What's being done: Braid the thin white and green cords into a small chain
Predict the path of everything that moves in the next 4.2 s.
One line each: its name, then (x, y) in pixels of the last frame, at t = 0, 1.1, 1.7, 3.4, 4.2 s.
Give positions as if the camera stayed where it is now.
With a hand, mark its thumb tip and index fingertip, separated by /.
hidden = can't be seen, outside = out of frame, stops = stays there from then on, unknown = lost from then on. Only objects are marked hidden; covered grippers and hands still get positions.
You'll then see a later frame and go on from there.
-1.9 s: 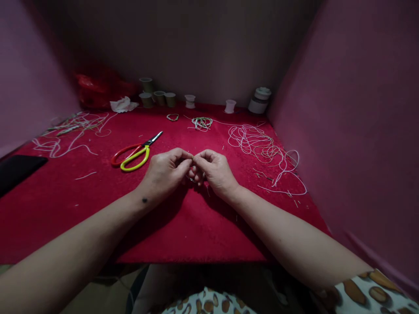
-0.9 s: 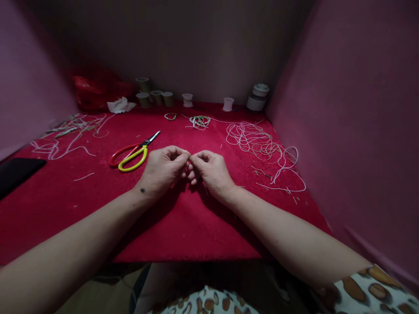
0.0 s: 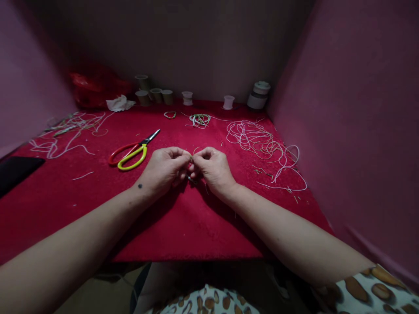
left hand: (194, 158)/(192, 164) (192, 159)/(190, 166) (190, 157)/(187, 159) (192, 155)/(186, 156) (189, 163)/(188, 169)
right hand: (191, 159)/(195, 158) (194, 155)/(196, 156) (192, 155)/(194, 159) (189, 149)/(196, 153) (186, 159)/(191, 162)

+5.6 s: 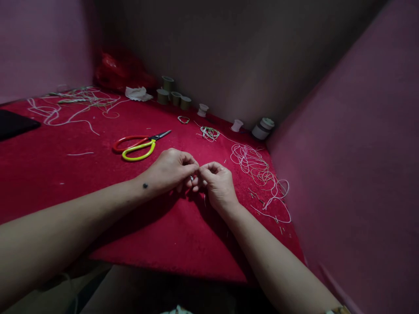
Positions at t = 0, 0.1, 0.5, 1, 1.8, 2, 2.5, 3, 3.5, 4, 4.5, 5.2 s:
left hand: (197, 170)/(198, 177) (197, 168)/(198, 177) (198, 168)/(198, 172) (197, 170)/(196, 174) (197, 169)/(195, 166) (198, 169)/(197, 169) (195, 171)/(196, 173) (193, 171)/(194, 174) (196, 165)/(194, 167) (197, 168)/(197, 171) (194, 169)/(196, 172) (195, 171)/(195, 175)

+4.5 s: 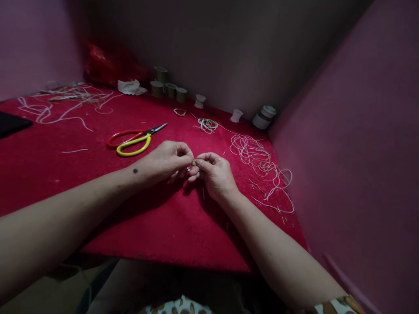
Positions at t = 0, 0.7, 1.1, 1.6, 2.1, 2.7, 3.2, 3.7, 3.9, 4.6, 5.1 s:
left hand: (190, 162)/(192, 164) (192, 164)/(191, 168) (192, 161)/(190, 166) (191, 161)/(191, 165) (192, 162)/(192, 163) (193, 161)/(193, 162) (195, 156)/(197, 156) (196, 157)/(192, 160) stops
right hand: (194, 161)/(199, 158) (193, 161)/(197, 159) (192, 161)/(197, 158) (193, 158)/(194, 162) (193, 156)/(195, 162) (194, 154)/(197, 161) (190, 156)/(191, 165) (190, 155)/(190, 165) (192, 155)/(192, 166) (194, 156)/(194, 162) (194, 157)/(195, 161)

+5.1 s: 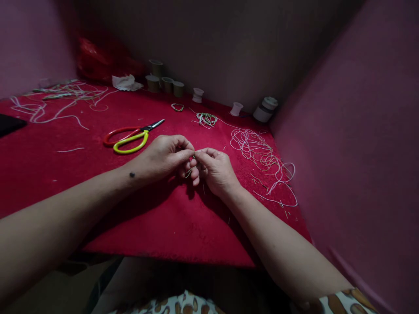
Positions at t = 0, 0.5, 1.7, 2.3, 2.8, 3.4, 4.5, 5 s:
small braided white and green cord chain: (191, 165) (191, 163) (193, 160) (194, 159) stops

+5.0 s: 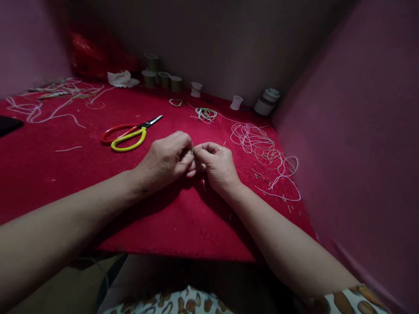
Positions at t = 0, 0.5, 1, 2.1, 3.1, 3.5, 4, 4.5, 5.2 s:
left hand: (188, 151)/(190, 156) (189, 147)/(189, 147) (197, 151)/(194, 152) (198, 155)/(199, 153) (200, 147)/(196, 143) (198, 147)/(194, 149) stops
right hand: (191, 149)/(195, 152) (195, 144)/(197, 148) (196, 140)/(196, 143) (195, 140)/(196, 143) (195, 142)/(198, 147) (194, 140)/(195, 145) stops

